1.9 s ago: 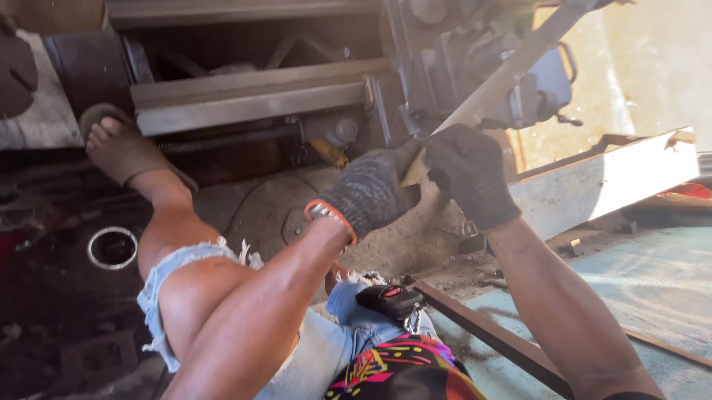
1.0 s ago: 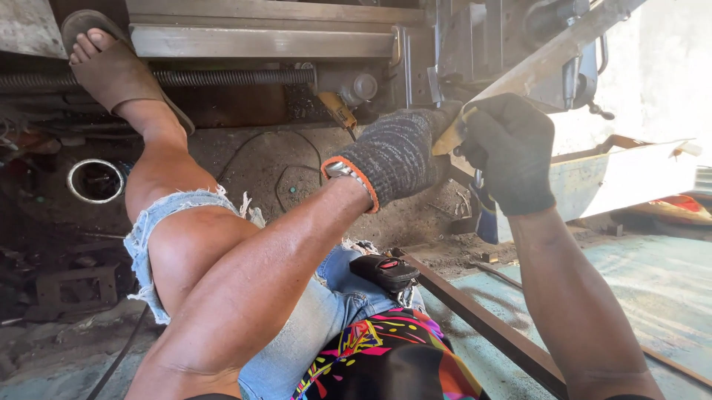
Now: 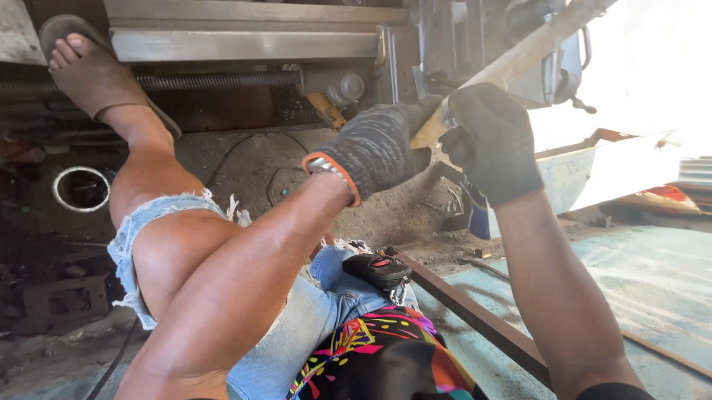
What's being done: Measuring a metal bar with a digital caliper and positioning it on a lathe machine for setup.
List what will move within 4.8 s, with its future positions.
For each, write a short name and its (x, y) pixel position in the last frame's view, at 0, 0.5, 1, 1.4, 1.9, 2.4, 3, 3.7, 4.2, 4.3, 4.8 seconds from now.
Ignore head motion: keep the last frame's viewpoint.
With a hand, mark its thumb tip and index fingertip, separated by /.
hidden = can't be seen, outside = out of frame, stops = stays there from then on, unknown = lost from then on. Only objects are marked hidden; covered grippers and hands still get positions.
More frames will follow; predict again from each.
long flat metal bar: (516, 62) (505, 76) (491, 87) (497, 88) (501, 79) (488, 94) (494, 87) (548, 40) (557, 43) (558, 49) (565, 50)
left hand: (432, 154)/(441, 99) (428, 177)/(457, 96) (433, 118)/(447, 122) (438, 135)/(441, 138) (438, 137)/(433, 131) (429, 140)/(438, 146) (432, 139)/(431, 158) (432, 153)/(426, 162) (436, 154)/(425, 181) (439, 151)/(436, 175) (445, 152)/(433, 180)
right hand: (458, 101)/(455, 105) (472, 157)/(479, 177) (424, 169)/(420, 153) (427, 169)/(422, 162) (420, 168)/(417, 167) (454, 185)/(450, 174) (419, 170)/(422, 157) (419, 169)/(420, 164) (428, 182)/(433, 186) (430, 188)/(434, 187) (435, 185)/(441, 188)

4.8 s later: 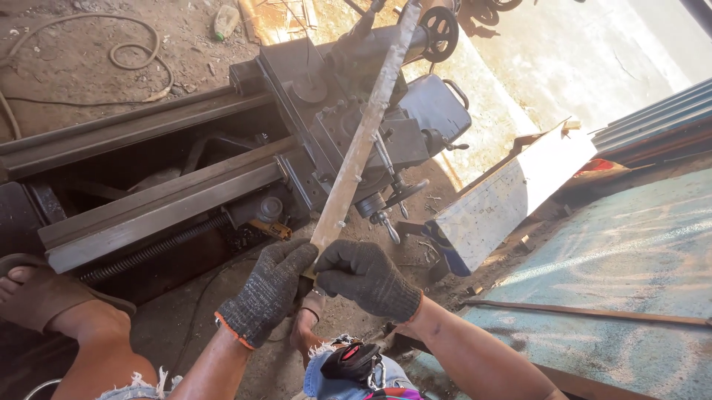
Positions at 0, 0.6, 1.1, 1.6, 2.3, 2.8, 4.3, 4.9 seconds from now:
long flat metal bar: (359, 149) (358, 147) (340, 185) (348, 166) (362, 145) (366, 148) (340, 197) (339, 201)
left hand: (317, 247)/(316, 273) (316, 247)/(323, 268) (319, 243)/(327, 237) (317, 251)/(325, 263) (317, 248)/(315, 271) (319, 248)/(319, 272) (319, 253)/(335, 251) (319, 252)/(335, 247)
right hand: (319, 277)/(322, 277) (317, 279)/(323, 279) (345, 268)/(336, 260) (326, 272)/(320, 265) (321, 277)/(322, 281) (319, 276)/(320, 278) (336, 271)/(330, 270) (337, 272)/(334, 267)

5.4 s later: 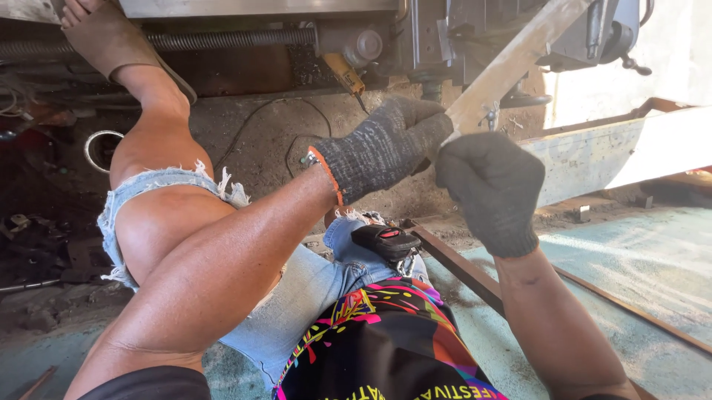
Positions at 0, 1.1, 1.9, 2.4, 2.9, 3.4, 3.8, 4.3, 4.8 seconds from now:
long flat metal bar: (513, 62) (510, 79) (518, 51) (510, 43) (521, 44) (526, 44) (551, 25) (575, 22) (589, 12)
left hand: (450, 127)/(461, 130) (453, 133)/(462, 134) (451, 154)/(453, 149) (442, 144)/(438, 123) (449, 148)/(443, 129) (448, 149)/(443, 132) (456, 150)/(452, 153) (458, 151)/(446, 166) (468, 145)/(441, 164)
right hand: (446, 157)/(444, 148) (445, 161)/(441, 157) (457, 132)/(455, 125) (463, 132)/(462, 123) (461, 136)/(460, 125) (454, 131)/(452, 122) (459, 130)/(459, 121) (461, 132)/(458, 132) (462, 133)/(462, 135)

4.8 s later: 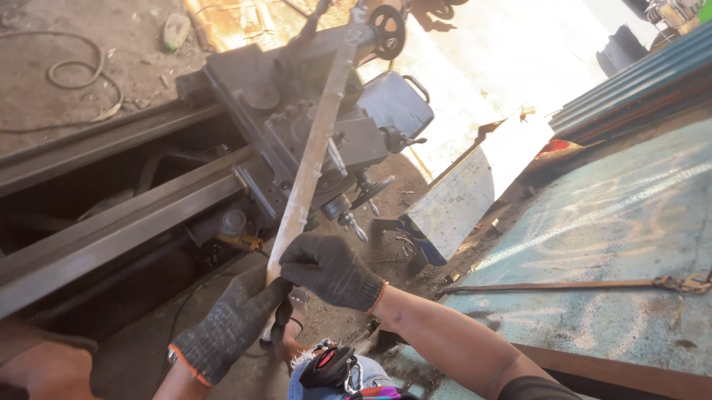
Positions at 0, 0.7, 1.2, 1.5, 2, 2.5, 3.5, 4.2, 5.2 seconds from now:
long flat metal bar: (310, 167) (315, 161) (297, 190) (289, 210) (285, 213) (285, 213) (280, 212) (278, 223) (295, 193)
left hand: (293, 274)/(287, 296) (285, 273)/(287, 296) (291, 289)/(293, 294) (285, 294)/(292, 280) (284, 291)/(287, 271) (284, 286)/(285, 266) (278, 299)/(283, 273) (281, 262)/(284, 250) (288, 275)/(289, 287)
right hand: (288, 267)/(288, 269) (280, 265)/(280, 259) (288, 261)/(285, 257) (296, 262)/(294, 260) (291, 262)/(290, 260) (292, 263)/(292, 260) (303, 260)/(321, 269) (274, 267)/(271, 263) (282, 262)/(280, 263)

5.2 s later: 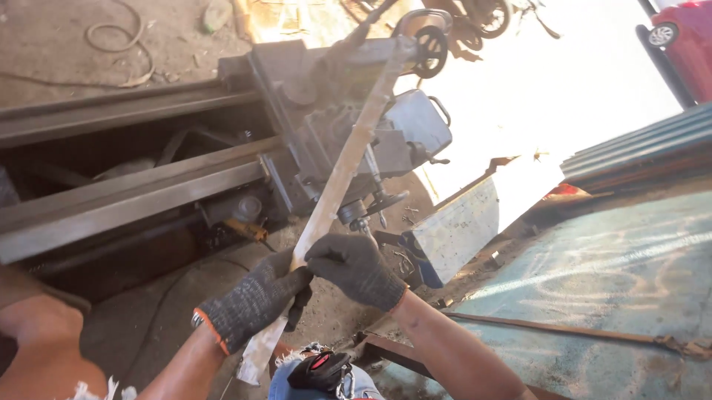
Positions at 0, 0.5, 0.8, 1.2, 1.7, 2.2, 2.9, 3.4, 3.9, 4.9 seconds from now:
long flat metal bar: (335, 191) (336, 188) (333, 196) (326, 204) (316, 213) (308, 211) (333, 212) (338, 211) (334, 211) (333, 215)
left hand: (314, 272)/(313, 284) (318, 267)/(319, 272) (318, 275)/(317, 292) (312, 274)/(316, 262) (311, 288)/(311, 253) (300, 259)/(308, 251) (310, 273)/(316, 269) (313, 275)/(320, 273) (314, 275)/(320, 276) (311, 273)/(310, 281)
right hand: (309, 258)/(308, 258) (311, 252)/(310, 255) (314, 249)/(310, 244) (317, 257)/(313, 254) (357, 240)/(358, 248) (346, 236)/(339, 240) (333, 229)/(330, 224) (327, 233)/(324, 228) (324, 231)/(322, 229) (326, 235)/(325, 243)

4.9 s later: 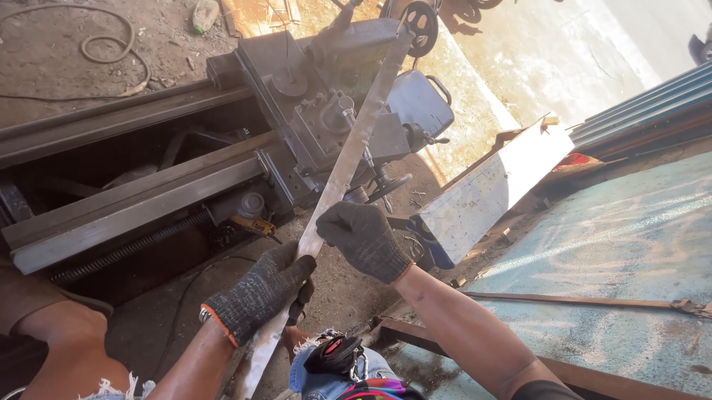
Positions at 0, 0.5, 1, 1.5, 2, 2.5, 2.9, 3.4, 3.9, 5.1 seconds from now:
long flat metal bar: (328, 202) (319, 224) (313, 237) (316, 236) (319, 224) (319, 229) (319, 239) (314, 251) (324, 226) (312, 242)
left hand: (311, 262)/(311, 270) (317, 257)/(323, 249) (307, 263)/(320, 244) (315, 261)/(325, 254) (311, 260)/(314, 274) (317, 261)/(314, 273) (322, 263)/(330, 267) stops
right hand: (323, 223)/(322, 230) (325, 225)/(321, 229) (354, 229)/(351, 227) (331, 218)/(325, 215) (333, 219)/(331, 231) (327, 216)/(327, 226) (340, 226)/(336, 229) (336, 234)/(330, 236) (327, 235)/(326, 243) (324, 234)/(322, 240)

